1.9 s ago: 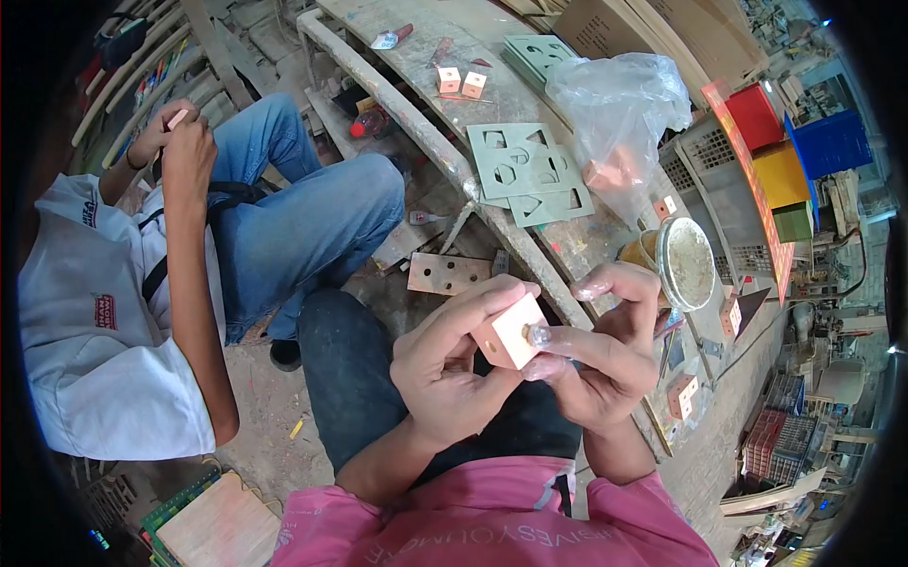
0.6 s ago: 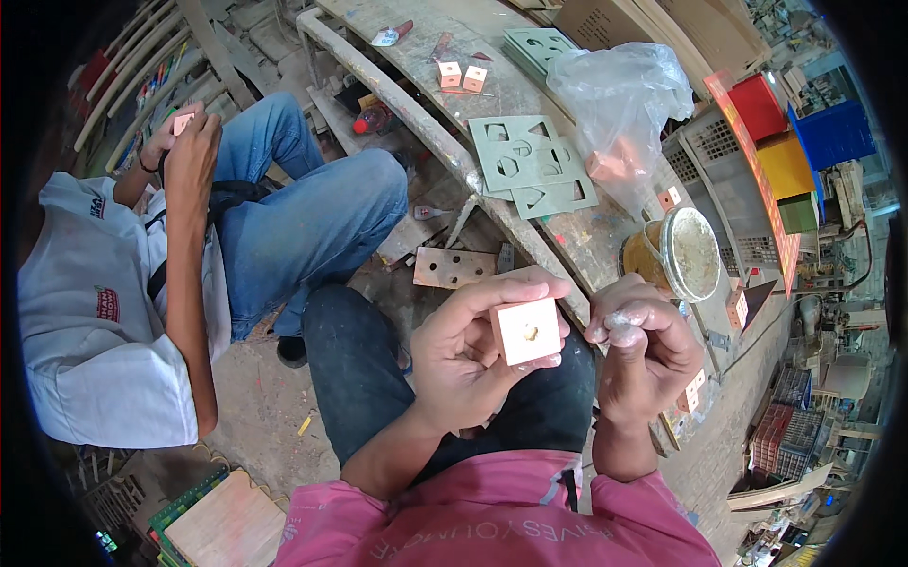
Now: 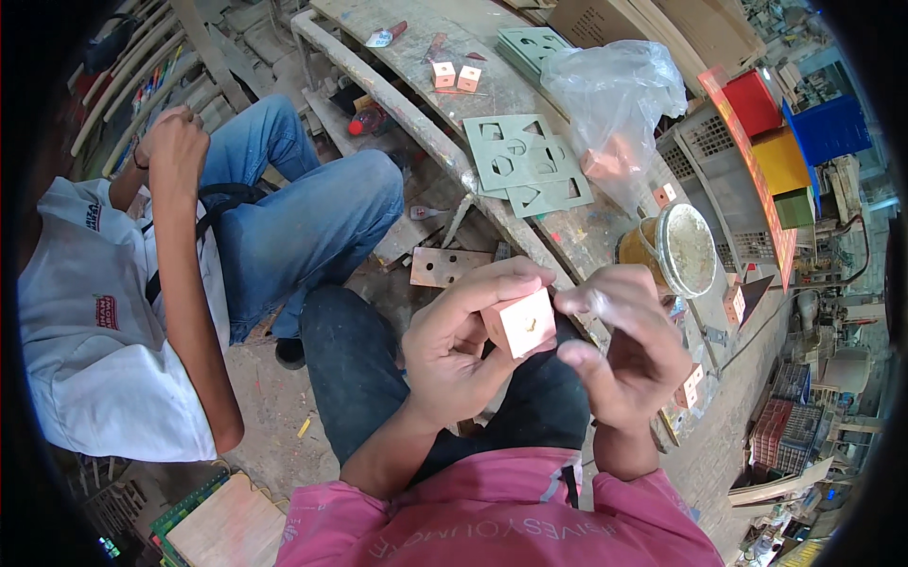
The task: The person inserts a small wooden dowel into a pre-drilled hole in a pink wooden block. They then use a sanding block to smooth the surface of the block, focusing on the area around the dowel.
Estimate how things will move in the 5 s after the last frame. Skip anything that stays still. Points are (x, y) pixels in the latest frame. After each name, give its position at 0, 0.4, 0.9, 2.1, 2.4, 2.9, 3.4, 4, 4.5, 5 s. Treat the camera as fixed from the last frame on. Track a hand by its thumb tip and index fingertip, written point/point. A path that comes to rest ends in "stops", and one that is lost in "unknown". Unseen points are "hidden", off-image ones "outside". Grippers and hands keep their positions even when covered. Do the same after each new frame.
pink wooden cube with drilled holes: (519, 323) (524, 321) (517, 321) (516, 336) (523, 327) (501, 272) (503, 268) (493, 267) (548, 389) (549, 412)
left hand: (542, 344)/(532, 281) (537, 349)/(538, 284) (534, 343)/(536, 284) (525, 345)/(534, 292) (533, 341)/(539, 286) (516, 284)/(524, 255) (529, 274)/(528, 264) (510, 271)/(518, 261) (605, 419)/(574, 398) (681, 531)/(688, 518)
right hand: (552, 349)/(582, 298) (539, 382)/(582, 293) (563, 357)/(610, 279) (539, 372)/(543, 319) (550, 367)/(568, 329) (485, 325)/(483, 324) (465, 329)/(462, 318) (462, 330)/(465, 337) (445, 316)/(448, 303) (440, 335)/(457, 338)

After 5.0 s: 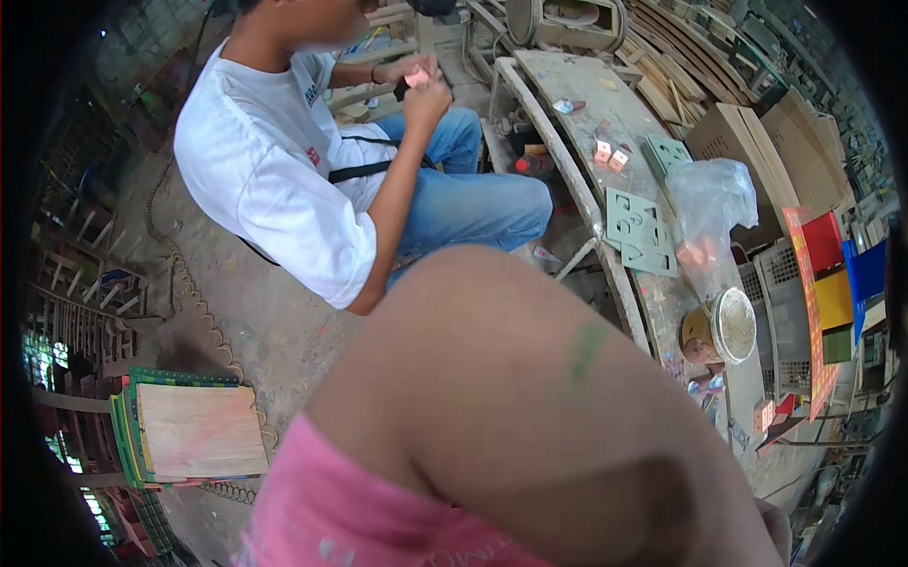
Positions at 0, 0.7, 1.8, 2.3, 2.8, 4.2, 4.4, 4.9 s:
pink wooden cube with drilled holes: (624, 347) (608, 392) (645, 267) (604, 251) (606, 270) (621, 277) (623, 274) (629, 276)
thin yellow dowel stick: (701, 415) (701, 415) (686, 377) (636, 267) hidden (644, 298) (671, 305) (693, 336)
left hand: (685, 521)/(697, 501) (611, 414)/(629, 401) (644, 300)/(655, 241) (602, 284)/(609, 229) (611, 300)/(618, 250) (621, 319)/(624, 261) (615, 310)/(623, 256) (614, 294)/(631, 256)
right hand: (523, 343)/(533, 354) (605, 393)/(599, 379) (686, 387)/(688, 371) (663, 281)/(654, 257) (651, 294)/(644, 265) (659, 298)/(650, 288) (676, 304)/(668, 281) (664, 329)/(667, 326)

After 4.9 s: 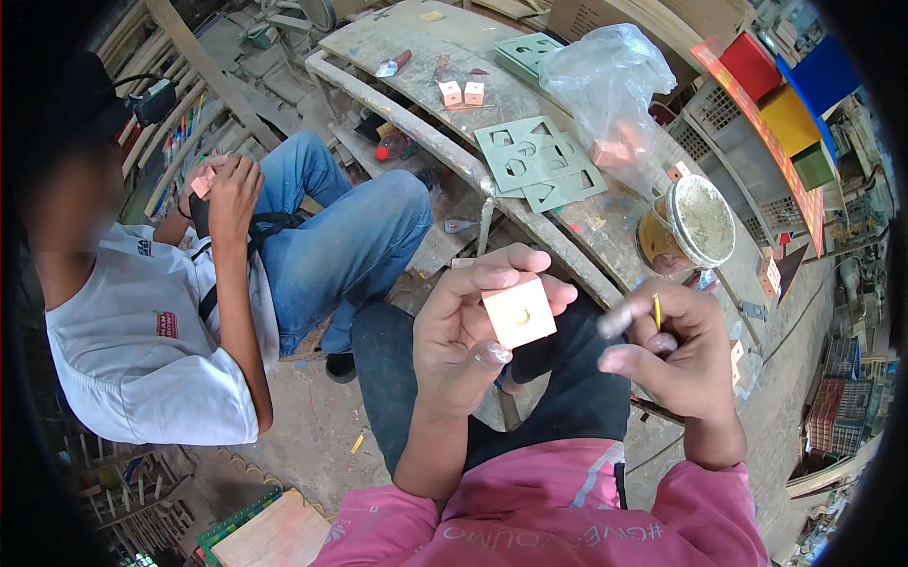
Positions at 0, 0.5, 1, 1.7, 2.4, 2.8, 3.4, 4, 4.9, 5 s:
pink wooden cube with drilled holes: (519, 312) (520, 292) (505, 303) (542, 308) (614, 341) (617, 345) (608, 359) (621, 371) (617, 362) (613, 365)
thin yellow dowel stick: (657, 312) hidden hidden hidden (595, 386) (647, 386) (615, 376) (622, 385) (635, 367) (629, 371)
left hand: (506, 356)/(513, 272) (516, 325)/(506, 230) (474, 314)/(518, 230) (505, 295)/(577, 250) (619, 369)/(605, 255) (626, 373)/(610, 260) (609, 378)/(635, 310) (609, 386)/(655, 333) (629, 399)/(639, 312) (626, 412)/(636, 317)
right hand: (609, 341)/(612, 330) (670, 270)/(607, 238) (645, 295)/(604, 299) (610, 341)/(595, 356) (595, 396)/(585, 380) (649, 399)/(646, 376) (632, 401)/(629, 372) (636, 396)/(629, 386) (651, 388)/(647, 365) (651, 392)/(647, 370)

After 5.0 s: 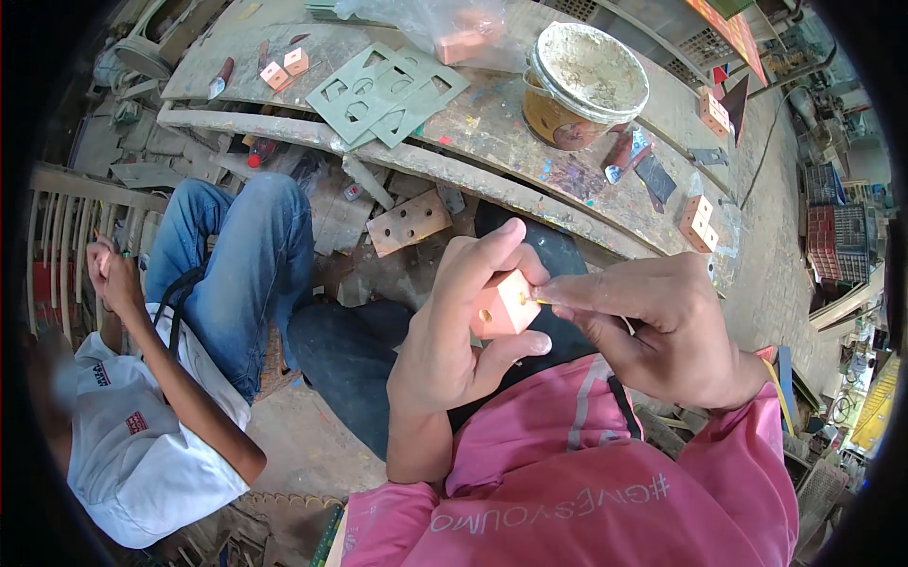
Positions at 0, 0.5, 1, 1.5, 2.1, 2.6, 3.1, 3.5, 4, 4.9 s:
pink wooden cube with drilled holes: (504, 305) (495, 316) (495, 310) (490, 307) (495, 285) (509, 286) (478, 291) (486, 323) (521, 339) (528, 313)
thin yellow dowel stick: (539, 301) (536, 310) (566, 288) (597, 264) (576, 249) (581, 283) (541, 299) (531, 318) (545, 311) (571, 297)
left hand: (554, 354)/(509, 230) (555, 368)/(522, 262) (553, 338)/(510, 271) (545, 348)/(492, 270) (540, 311)/(492, 215) (543, 336)/(479, 276) (503, 333)/(457, 258) (520, 337)/(478, 290) (518, 319)/(526, 306) (550, 371)/(497, 243)
right hand: (584, 315)/(561, 293) (600, 312)/(554, 297) (590, 336)/(547, 293) (565, 315)/(557, 254) (551, 283)/(554, 236) (522, 342)/(535, 272) (568, 305)/(555, 285) (577, 323)/(548, 306) (608, 338)/(578, 325) (620, 308)/(588, 284)

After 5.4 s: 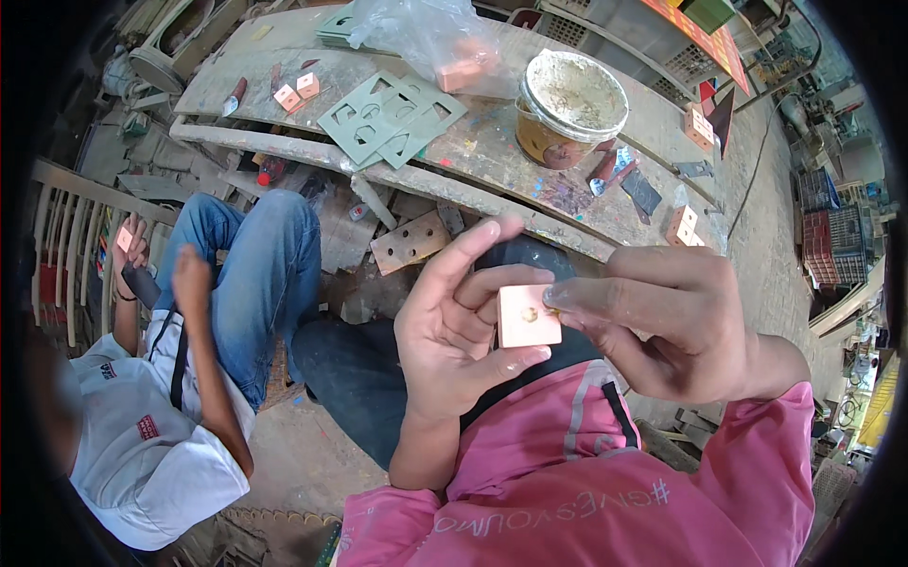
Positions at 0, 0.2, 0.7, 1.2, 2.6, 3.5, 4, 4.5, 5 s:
pink wooden cube with drilled holes: (528, 316) (526, 315) (518, 327) (517, 327) (527, 340) (533, 327) (523, 317) (521, 320) (531, 327)
thin yellow dowel stick: (549, 310) (549, 316) (554, 322) (548, 324) (561, 333) (561, 318) (561, 310) (571, 322) (568, 320)
left hand: (541, 346)/(511, 256) (548, 346)/(521, 268) (550, 347)/(522, 290) (545, 360)/(518, 280) (548, 335)/(532, 292) (551, 335)/(538, 286) (544, 351)/(518, 271) (538, 357)/(519, 271) (557, 338)/(545, 288)
right hand: (597, 315)/(568, 300) (595, 324)/(573, 305) (595, 326)/(571, 309) (594, 329)/(572, 305) (595, 329)/(578, 331) (609, 337)/(593, 321) (596, 316)/(591, 297) (600, 332)/(595, 305) (619, 346)/(598, 326)

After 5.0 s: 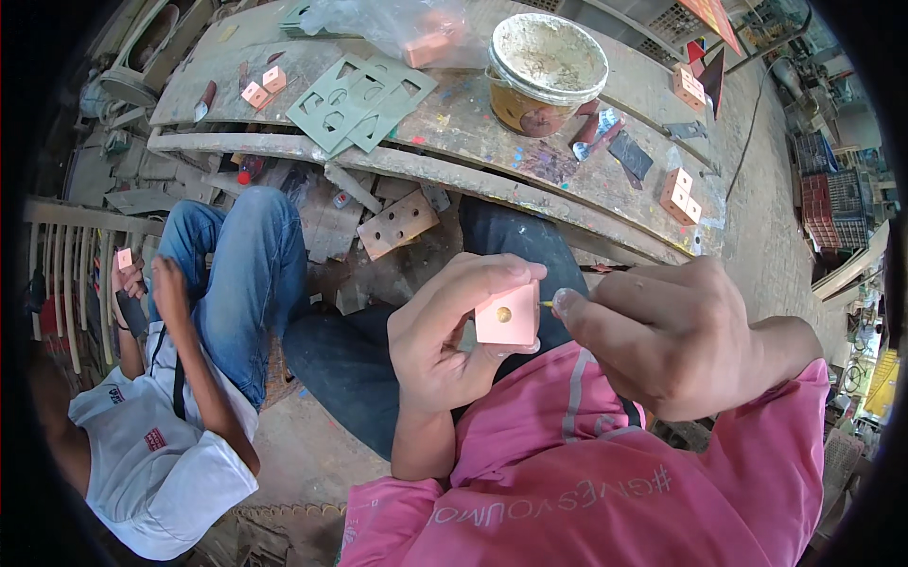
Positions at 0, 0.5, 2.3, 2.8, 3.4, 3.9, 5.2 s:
pink wooden cube with drilled holes: (506, 313) (507, 325) (529, 283) (504, 302) (506, 327) (508, 312) (522, 313)
thin yellow dowel stick: (548, 303) (549, 326) (605, 290) (548, 308) (549, 330) (551, 310) (613, 238)
left hand: (537, 324)/(519, 270) (534, 343)/(507, 278) (549, 370)/(510, 287) (528, 348)/(502, 256) (534, 351)/(505, 267) (531, 345)/(502, 257) (511, 364)/(519, 257)
right hand: (607, 329)/(581, 310) (586, 329)/(585, 325) (557, 326)/(564, 259) (591, 325)/(571, 294) (583, 327)/(562, 313) (596, 317)/(570, 300) (563, 320)/(585, 213)

